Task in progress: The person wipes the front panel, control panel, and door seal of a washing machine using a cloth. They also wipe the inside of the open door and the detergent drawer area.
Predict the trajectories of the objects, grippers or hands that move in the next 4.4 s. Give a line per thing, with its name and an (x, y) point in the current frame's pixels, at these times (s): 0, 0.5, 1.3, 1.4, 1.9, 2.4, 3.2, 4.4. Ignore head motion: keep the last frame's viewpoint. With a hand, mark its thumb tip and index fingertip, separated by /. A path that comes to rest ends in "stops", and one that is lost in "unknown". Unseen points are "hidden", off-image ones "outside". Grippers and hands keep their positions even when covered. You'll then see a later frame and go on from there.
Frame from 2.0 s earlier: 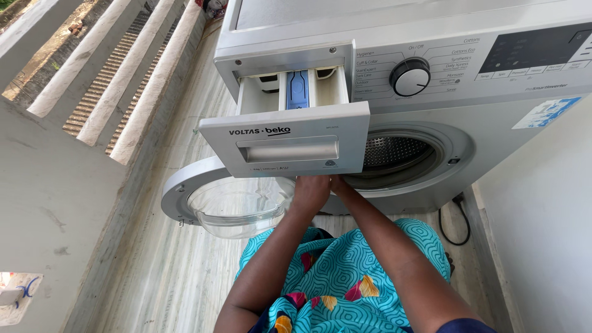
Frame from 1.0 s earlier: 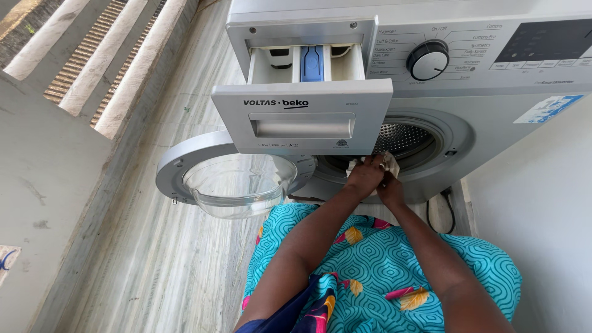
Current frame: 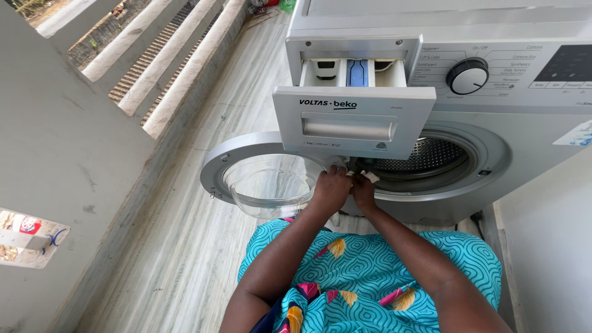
cream floral cloth: (364, 176) (307, 176) (306, 185) (300, 186) (237, 194) (224, 200) (267, 234) (373, 273)
round washing machine door: (264, 176) (259, 176) (276, 208) (276, 212) (287, 214) (272, 216) (303, 246) (375, 254)
left hand: (342, 190)/(343, 185) (292, 154)/(285, 131) (274, 192)/(274, 158) (272, 194)/(272, 160) (215, 196)/(206, 173) (196, 210)/(192, 194) (265, 252)/(267, 235) (365, 287)/(356, 255)
right hand: (351, 179)/(351, 180) (315, 148)/(320, 144) (323, 155)/(327, 137) (317, 156)/(318, 139) (250, 228)/(252, 177) (266, 187)/(251, 177) (283, 217)/(277, 201) (393, 284)/(387, 276)

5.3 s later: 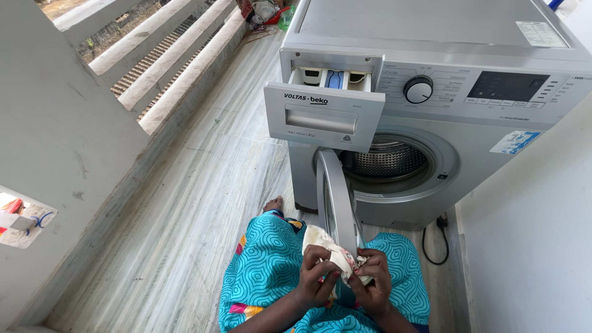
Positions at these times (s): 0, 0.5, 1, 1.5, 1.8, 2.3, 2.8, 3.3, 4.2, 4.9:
cream floral cloth: (333, 253) (311, 248) (334, 229) (330, 202) (328, 195) (327, 157) (325, 168) (332, 230) (384, 208) (414, 180)
round washing machine door: (339, 220) (321, 234) (321, 234) (328, 229) (327, 231) (330, 222) (326, 222) (332, 219) (362, 212) (376, 183)
left hand: (338, 273)/(339, 268) (308, 257)/(310, 256) (295, 221)/(295, 216) (335, 230)/(337, 206) (325, 208)/(323, 178) (317, 147)/(318, 147) (313, 160)/(317, 149) (326, 252)/(330, 237) (382, 223)/(387, 206) (406, 189)/(417, 175)
right hand: (347, 275)/(357, 272) (326, 279)/(342, 252) (351, 238)/(353, 214) (344, 221)/(339, 206) (337, 201)/(327, 182) (332, 146)/(328, 146) (332, 159)/(323, 152) (340, 253)/(334, 233) (394, 218)/(391, 202) (425, 184)/(425, 173)

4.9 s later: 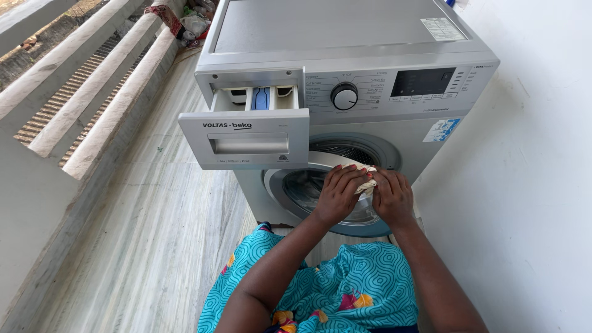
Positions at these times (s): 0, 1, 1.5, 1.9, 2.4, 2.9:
cream floral cloth: (366, 180) (359, 187) (362, 190) (363, 192) (365, 150) (323, 135)
round washing machine door: (328, 192) (333, 174) (332, 172) (333, 174) (323, 169) (323, 169)
left hand: (360, 191)/(367, 175) (321, 183)/(321, 164) (318, 177)/(312, 155) (331, 174)/(315, 151) (335, 167)/(345, 158) (282, 169)/(276, 159)
right hand: (377, 182)/(375, 172) (370, 185)/(370, 179) (376, 186)/(379, 183) (373, 188)/(378, 182) (384, 155)/(386, 152) (303, 157)/(312, 139)

